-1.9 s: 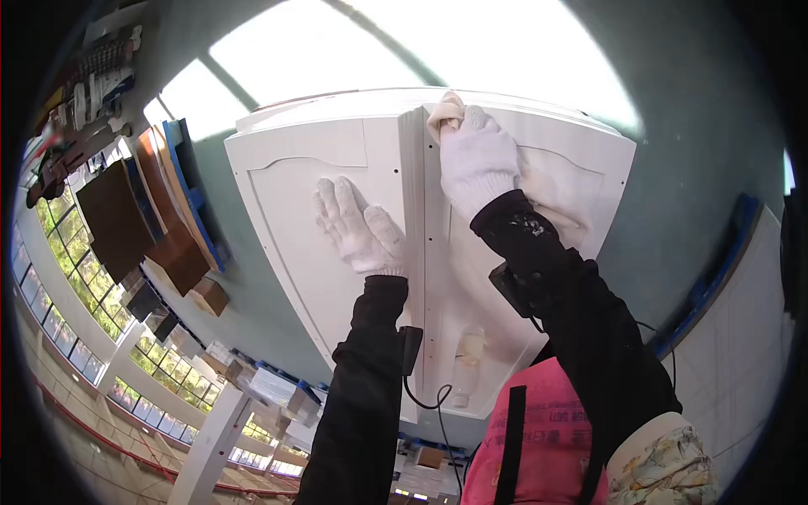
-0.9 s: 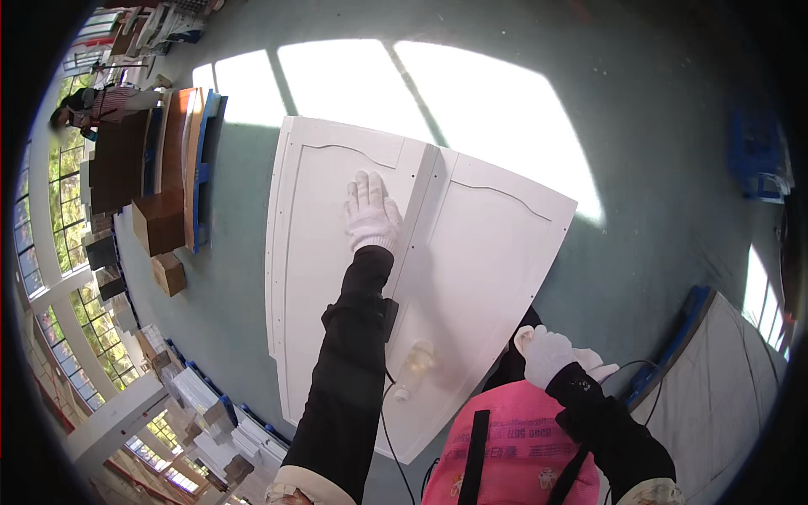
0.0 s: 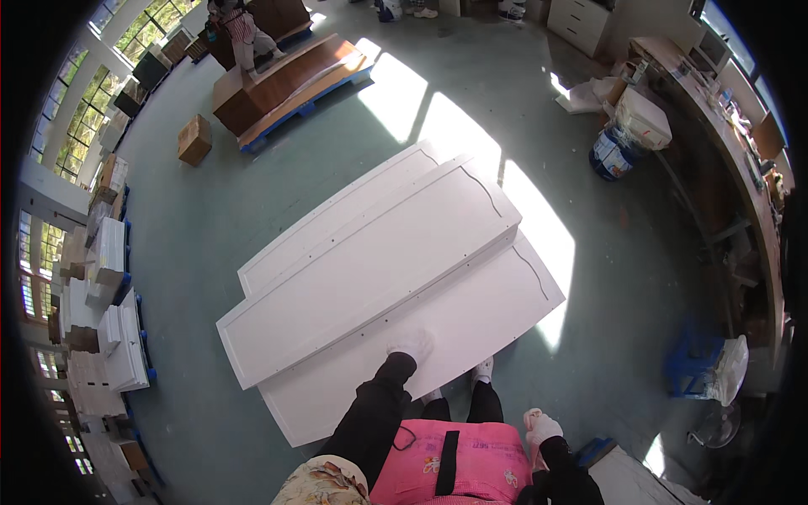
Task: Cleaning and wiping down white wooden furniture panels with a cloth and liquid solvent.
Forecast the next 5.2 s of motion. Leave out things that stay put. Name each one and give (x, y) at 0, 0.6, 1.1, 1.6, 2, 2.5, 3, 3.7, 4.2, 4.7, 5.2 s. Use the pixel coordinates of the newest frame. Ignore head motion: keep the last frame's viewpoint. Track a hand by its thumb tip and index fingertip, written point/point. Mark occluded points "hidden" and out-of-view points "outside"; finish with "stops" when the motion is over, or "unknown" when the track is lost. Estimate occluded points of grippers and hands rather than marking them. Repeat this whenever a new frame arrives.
beige wiping cloth: (533, 422) (512, 404) (544, 411) (579, 417) (608, 421) (636, 418) (633, 440) (635, 426) (633, 459) (642, 459) (654, 461)
clear plastic solvent bottle: (441, 379) (475, 422) (425, 478) (514, 429) (602, 462) (646, 487) (645, 482) (646, 476) (614, 436) (625, 420) (634, 430)
left hand: (433, 343)/(423, 337) (473, 440)/(469, 416) (418, 488)/(436, 465) (511, 448)/(511, 432) (600, 479)/(600, 471) (667, 492)/(661, 477) (637, 502)/(642, 490) (638, 498)/(633, 486) (620, 461)/(606, 444) (622, 451)/(616, 434) (628, 458)/(620, 439)
right hand: (531, 432)/(533, 425) (500, 379)/(506, 378) (478, 396)/(484, 387) (528, 412)/(531, 391) (610, 418)/(605, 391) (638, 431)/(624, 401) (627, 454)/(621, 421) (628, 439)/(619, 417) (642, 439)/(633, 419) (653, 442)/(641, 413) (668, 451)/(656, 427)

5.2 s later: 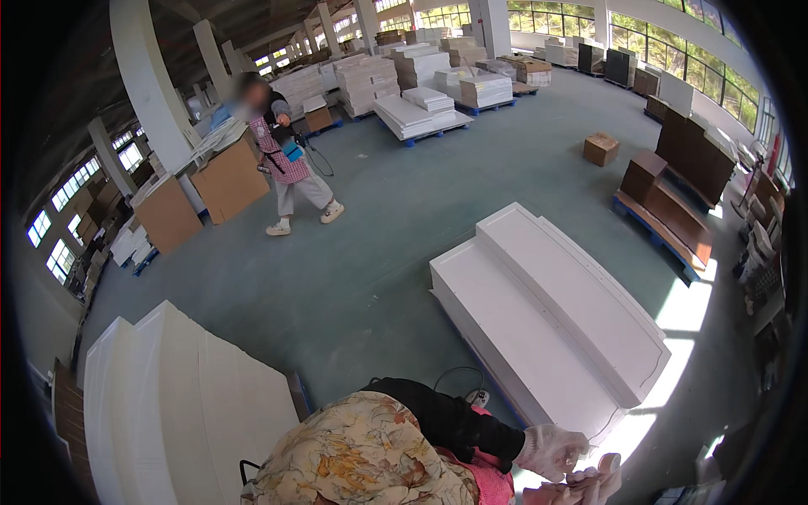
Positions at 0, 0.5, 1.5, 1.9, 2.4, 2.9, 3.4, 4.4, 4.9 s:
beige wiping cloth: (568, 492) outside outside hidden hidden (756, 399) (763, 351) (763, 328) (756, 331)
clear plastic solvent bottle: (590, 460) (596, 483) (693, 482) (727, 451) hidden (760, 370) (759, 325) (734, 341) (726, 346)
left hand: (555, 478)/(580, 453) (573, 499)/(605, 481) (687, 484)/(701, 473) (722, 450)/(735, 438) unknown
right hand: (600, 478)/(609, 461) outside outside unknown

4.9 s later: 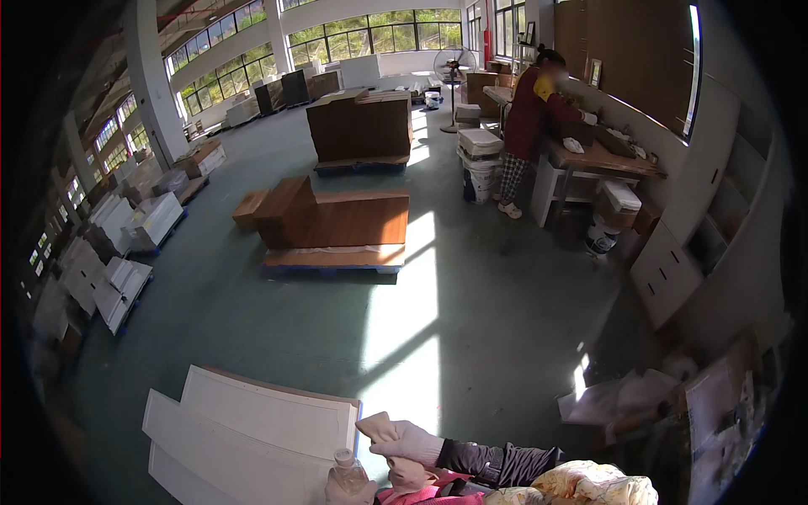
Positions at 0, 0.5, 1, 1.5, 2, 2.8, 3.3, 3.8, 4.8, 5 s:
beige wiping cloth: (386, 442) (379, 435) (307, 455) (289, 492) (245, 479) (265, 486) (288, 484) (338, 480) (367, 477) (356, 486)
clear plastic solvent bottle: (347, 472) (345, 487) (282, 501) outside (217, 498) (209, 473) (254, 472) (225, 484) (235, 471) (235, 471)
left hand: (368, 483)/(358, 475) (376, 493)/(360, 479) outside/(289, 500) outside outside/(219, 494) (214, 476)/(205, 453) (274, 477)/(256, 462) (238, 479)/(230, 481) (265, 445)/(245, 445) (257, 447)/(240, 448)
right hand: (369, 449)/(374, 445) (377, 443)/(369, 438) (306, 475)/(300, 470) (266, 488)/(262, 483) (237, 480)/(237, 480) (260, 477)/(256, 473) (281, 466)/(282, 466) (334, 466)/(338, 472) (365, 484)/(369, 483) (368, 480)/(371, 475)

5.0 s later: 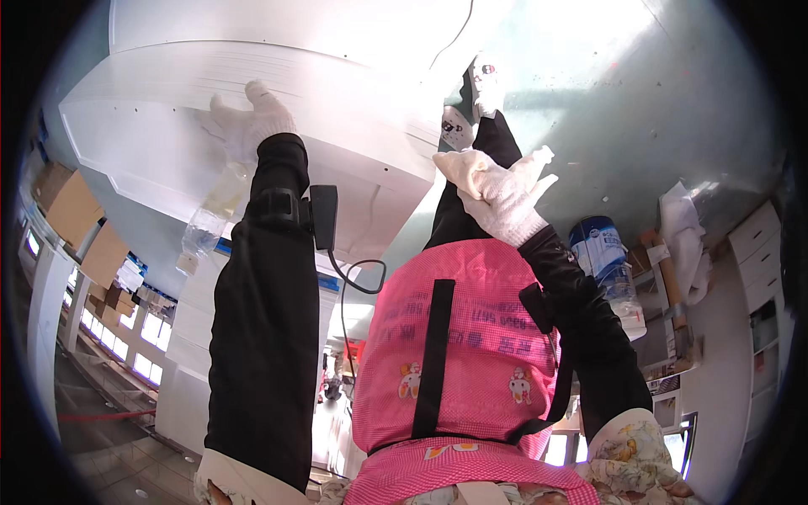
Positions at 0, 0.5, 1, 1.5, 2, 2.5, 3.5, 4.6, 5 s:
beige wiping cloth: (473, 169) (524, 155) (535, 158) (528, 153) (525, 144) (515, 135) (459, 99) (425, 137) (428, 137)
left hand: (254, 83)/(212, 104) (252, 78)/(240, 87) (251, 79)/(242, 88) (255, 79)/(247, 86) (254, 82)/(247, 88) (253, 79)/(249, 86) (255, 86)/(256, 83) (269, 71)/(263, 77) (264, 73)/(257, 78)
right hand: (499, 166)/(511, 164) (466, 192)/(457, 178) (472, 198)/(466, 185) (457, 189)/(455, 179) (474, 189)/(460, 174) (460, 179)/(453, 167) (392, 146)/(400, 136) (448, 155)/(444, 144) (465, 152)/(453, 139)

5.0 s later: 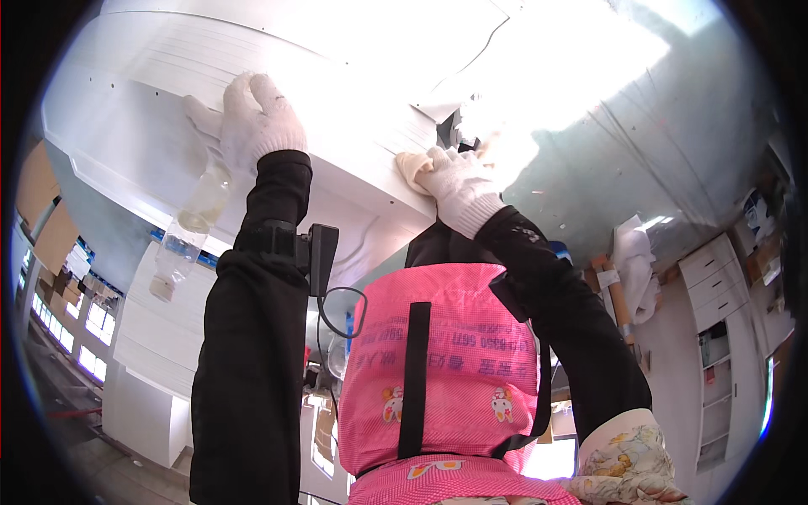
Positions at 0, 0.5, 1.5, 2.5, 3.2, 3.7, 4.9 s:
beige wiping cloth: (417, 169) (429, 168) (446, 175) (439, 157) (437, 163) (442, 168) (430, 137)
left hand: (264, 76)/(251, 79) (264, 74)/(252, 77) (261, 79)/(245, 83) (259, 82)/(244, 84) (246, 89)/(228, 91) (248, 87)/(221, 86) (259, 84)/(236, 88)
right hand: (452, 189)/(440, 175) (454, 187)/(447, 174) (460, 199)/(451, 185) (446, 183)/(440, 169) (440, 185)/(435, 175) (436, 184)/(435, 178) (441, 160)/(435, 148)

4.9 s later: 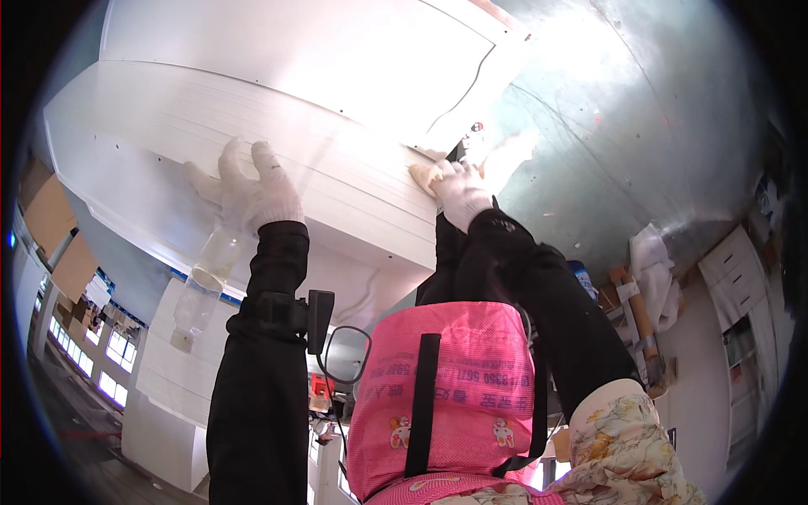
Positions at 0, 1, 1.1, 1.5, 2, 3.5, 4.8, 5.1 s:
beige wiping cloth: (432, 175) (410, 166) (414, 177) (406, 153) (405, 156) (489, 187) (453, 189) (430, 242)
left hand: (256, 144)/(236, 147) (269, 143)/(254, 139) (265, 145)/(252, 141) (261, 144)/(250, 139) (269, 146)/(257, 140) (269, 145)/(256, 140) (262, 143)/(251, 139) (254, 147)/(243, 144)
right hand: (445, 197)/(438, 186) (432, 184)/(420, 172) (441, 195)/(429, 180) (428, 181)/(412, 164) (430, 178)/(417, 161) (456, 212)/(454, 201) (445, 212)/(444, 206) (433, 256)/(417, 240)

